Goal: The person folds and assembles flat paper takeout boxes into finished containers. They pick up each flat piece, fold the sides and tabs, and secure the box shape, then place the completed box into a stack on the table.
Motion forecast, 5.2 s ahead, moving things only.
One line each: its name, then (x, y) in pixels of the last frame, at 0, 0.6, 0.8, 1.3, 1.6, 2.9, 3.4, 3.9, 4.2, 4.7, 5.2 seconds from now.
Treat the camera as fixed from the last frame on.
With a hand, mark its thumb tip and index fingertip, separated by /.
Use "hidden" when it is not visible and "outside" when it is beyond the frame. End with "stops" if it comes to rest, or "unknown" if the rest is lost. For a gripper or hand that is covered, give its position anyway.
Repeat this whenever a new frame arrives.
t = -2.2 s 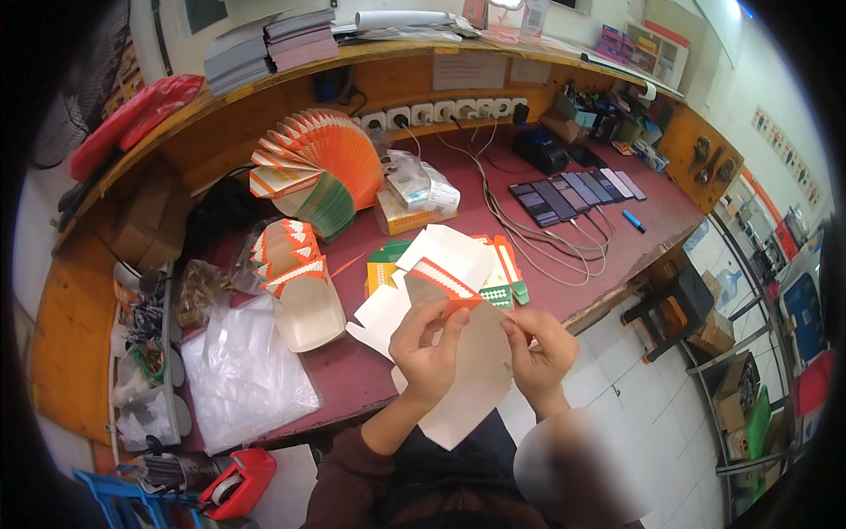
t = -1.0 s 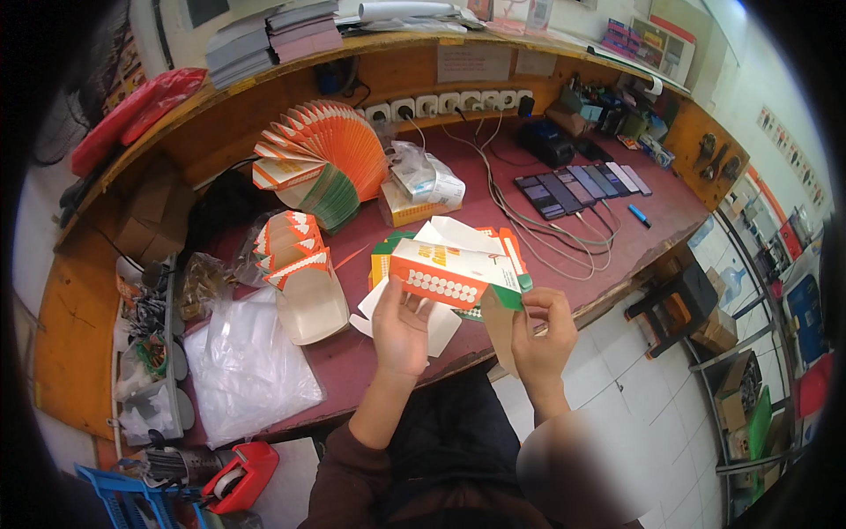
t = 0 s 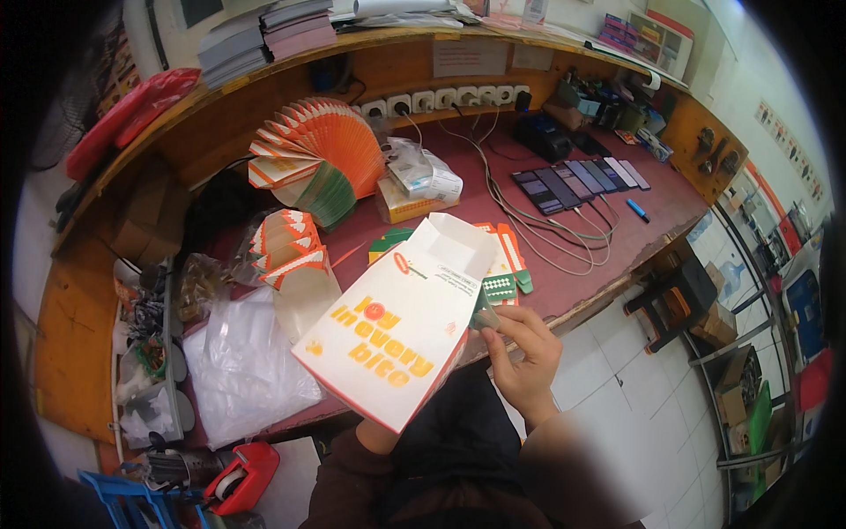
orange, green and white paper takeout box: (394, 331) (415, 353) (403, 327) (413, 307) (406, 324) (463, 290) (439, 426) (434, 423) (422, 416) (329, 291) (317, 294)
left hand: (457, 347)/(442, 313) (425, 354)/(408, 324) (439, 332)/(426, 301) (434, 294)/(421, 276) (457, 319)/(452, 307) (466, 362)/(474, 344) (449, 407)/(425, 384) (425, 400)/(442, 408) (401, 406)/(416, 412) (285, 301)/(287, 289) (286, 300)/(271, 283)
right hand: (486, 330)/(488, 320) (486, 331)/(485, 311) (469, 339)/(458, 300) (477, 319)/(485, 284) (487, 309)/(486, 300) (480, 307)/(495, 276) (452, 416)/(456, 392) (480, 386)/(471, 390) (452, 357)/(437, 371) (339, 274)/(349, 262) (338, 281)/(348, 261)

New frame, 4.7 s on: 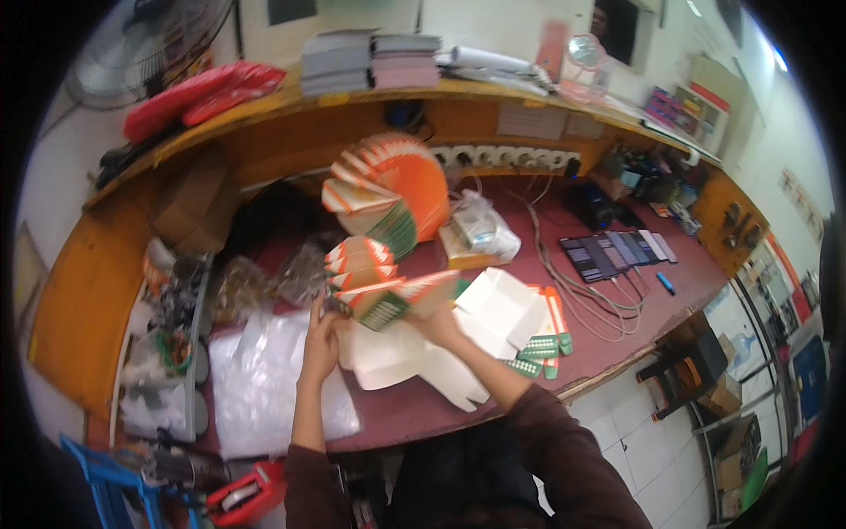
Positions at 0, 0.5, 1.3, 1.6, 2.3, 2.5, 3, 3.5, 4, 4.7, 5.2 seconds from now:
orange, green and white paper takeout box: (394, 328) (370, 325) (376, 333) stops
orange, green and white paper takeout box: (482, 324) (482, 324) (501, 326) (528, 339) (539, 357) (519, 340) (505, 357) (450, 367) (495, 337) (468, 379) (473, 332)
left hand: (336, 327)/(341, 316) (333, 327)/(319, 306) (514, 385)/(510, 360) (561, 367)/(546, 342) (571, 396)/(571, 382) (559, 385)/(556, 370) (575, 398)/(565, 385) (499, 366)/(492, 347) (498, 361)/(488, 361) (546, 405)/(536, 374) (514, 366)/(508, 353)
right hand: (397, 312)/(407, 302) (385, 317)/(398, 299) (540, 319)/(547, 312) (544, 375)/(556, 347) (574, 389)/(581, 380) (557, 390)/(568, 373) (573, 398)/(572, 378) (482, 401)/(501, 373) (532, 389)/(543, 379) (541, 406)/(551, 394) (539, 385)/(551, 362)

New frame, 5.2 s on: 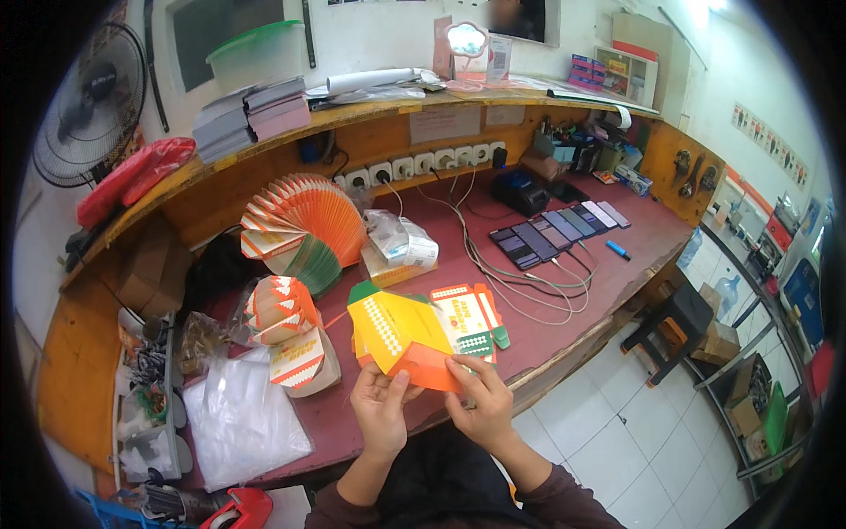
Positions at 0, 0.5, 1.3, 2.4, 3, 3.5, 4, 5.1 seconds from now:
orange, green and white paper takeout box: (403, 344) (381, 384) (379, 367) (379, 367) (379, 367) (379, 367) (379, 367) (400, 337)
takeout boxes in a plastic bag with receipt: (398, 246) (398, 246) (400, 251) (475, 197) (579, 75) (551, 72) (544, 69) (544, 69)
left hand: (405, 374)/(400, 362) (432, 367)/(422, 358) (391, 224)/(379, 235) (446, 149)/(449, 160) (516, 308)/(516, 290) (520, 316)/(519, 302) (516, 312)/(515, 302) (420, 404)/(422, 395)
right hand: (449, 389)/(450, 364) (423, 339)/(421, 342) (435, 264)/(449, 249) (480, 239)/(512, 187) (572, 78)/(608, 92) (551, 80)/(570, 79) (537, 101)/(552, 96) (445, 367)/(459, 360)

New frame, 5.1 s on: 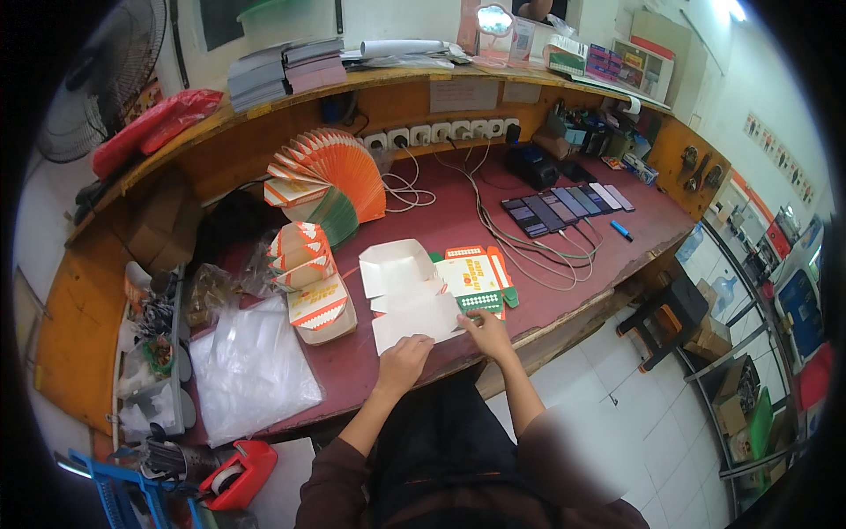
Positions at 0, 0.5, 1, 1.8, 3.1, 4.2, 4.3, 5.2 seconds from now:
orange, green and white paper takeout box: (410, 295) (432, 317) (408, 309) (458, 274) (437, 335) (404, 341) (404, 339) (436, 298)
left hand: (432, 355)/(434, 347) (459, 356)/(449, 348) (445, 316)/(442, 306) (485, 320)/(480, 310) (483, 334)/(476, 319) (446, 329)/(437, 315) (447, 330)/(438, 315) (426, 301)/(427, 285)
right hand: (457, 321)/(469, 317) (470, 329)/(476, 314) (473, 336)/(481, 314) (515, 294)/(523, 289) (494, 326)/(495, 313) (447, 376)/(449, 328) (445, 375)/(448, 327) (448, 374)/(479, 307)

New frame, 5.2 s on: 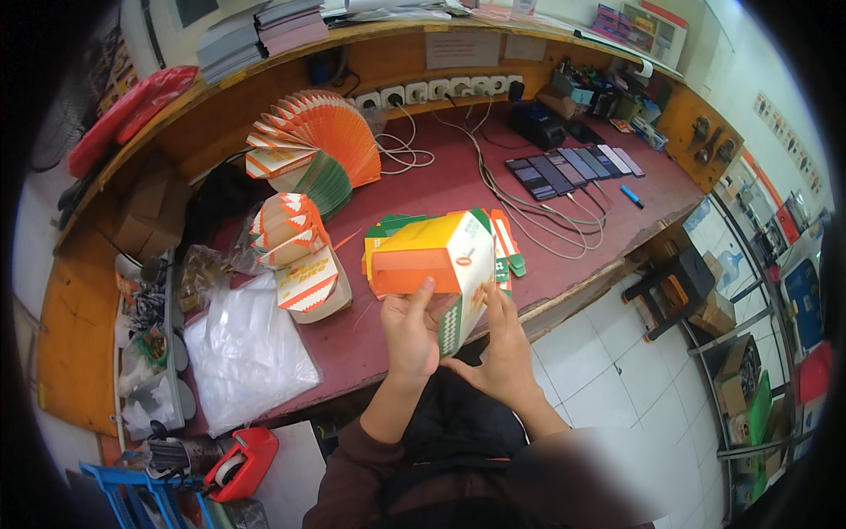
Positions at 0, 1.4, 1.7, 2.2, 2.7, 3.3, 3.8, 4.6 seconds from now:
orange, green and white paper takeout box: (436, 267) (399, 301) (462, 296) (470, 324) (440, 333) (444, 264) (439, 313) (410, 343)
left hand: (425, 278)/(426, 259) (472, 317)/(476, 299) (429, 298)/(449, 281) (475, 313)/(468, 297) (485, 336)/(479, 318) (372, 288)/(387, 269) (459, 320)/(448, 298) (465, 333)/(456, 318)
right hand: (451, 356)/(485, 284) (478, 337)/(481, 314) (495, 329)/(500, 299) (508, 311)/(513, 305) (490, 326)/(496, 322) (494, 313)/(503, 290) (510, 305)/(515, 295) (483, 322)/(487, 315)

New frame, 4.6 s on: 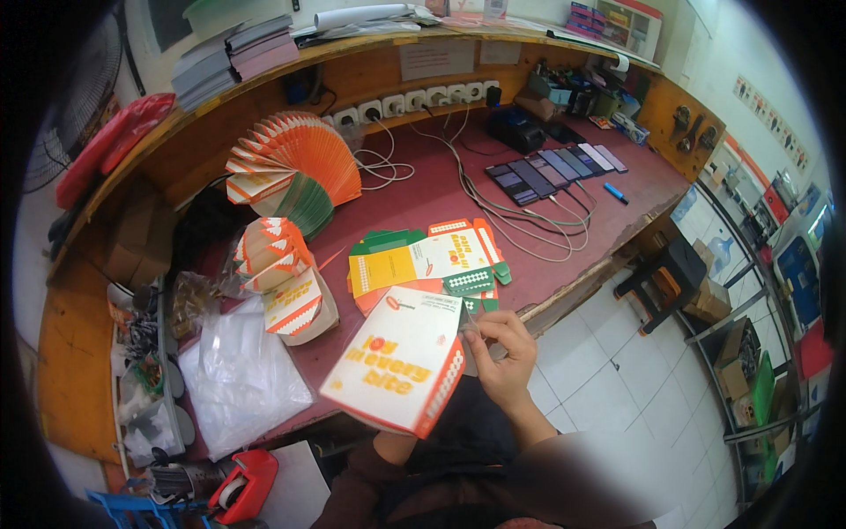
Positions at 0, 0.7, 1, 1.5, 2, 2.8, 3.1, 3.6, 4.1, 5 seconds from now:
orange, green and white paper takeout box: (397, 360) (401, 319) (404, 345) (392, 321) (389, 326) (457, 336) (447, 411) (452, 408) (415, 361) (314, 310)
left hand: (451, 346)/(441, 332) (414, 318)/(409, 310) (451, 349)/(442, 329) (446, 330)/(454, 318) (455, 332)/(457, 317) (462, 404)/(465, 395) (431, 404)/(419, 373) (426, 401)/(447, 412) (335, 368)/(341, 373) (290, 310)/(275, 301)
right hand: (467, 335)/(471, 328) (452, 347)/(440, 313) (473, 324)/(472, 309) (460, 329)/(467, 329) (465, 330)/(472, 325) (468, 331)/(479, 310) (438, 379)/(447, 381) (487, 353)/(479, 365) (437, 370)/(432, 354) (341, 316)/(354, 301)

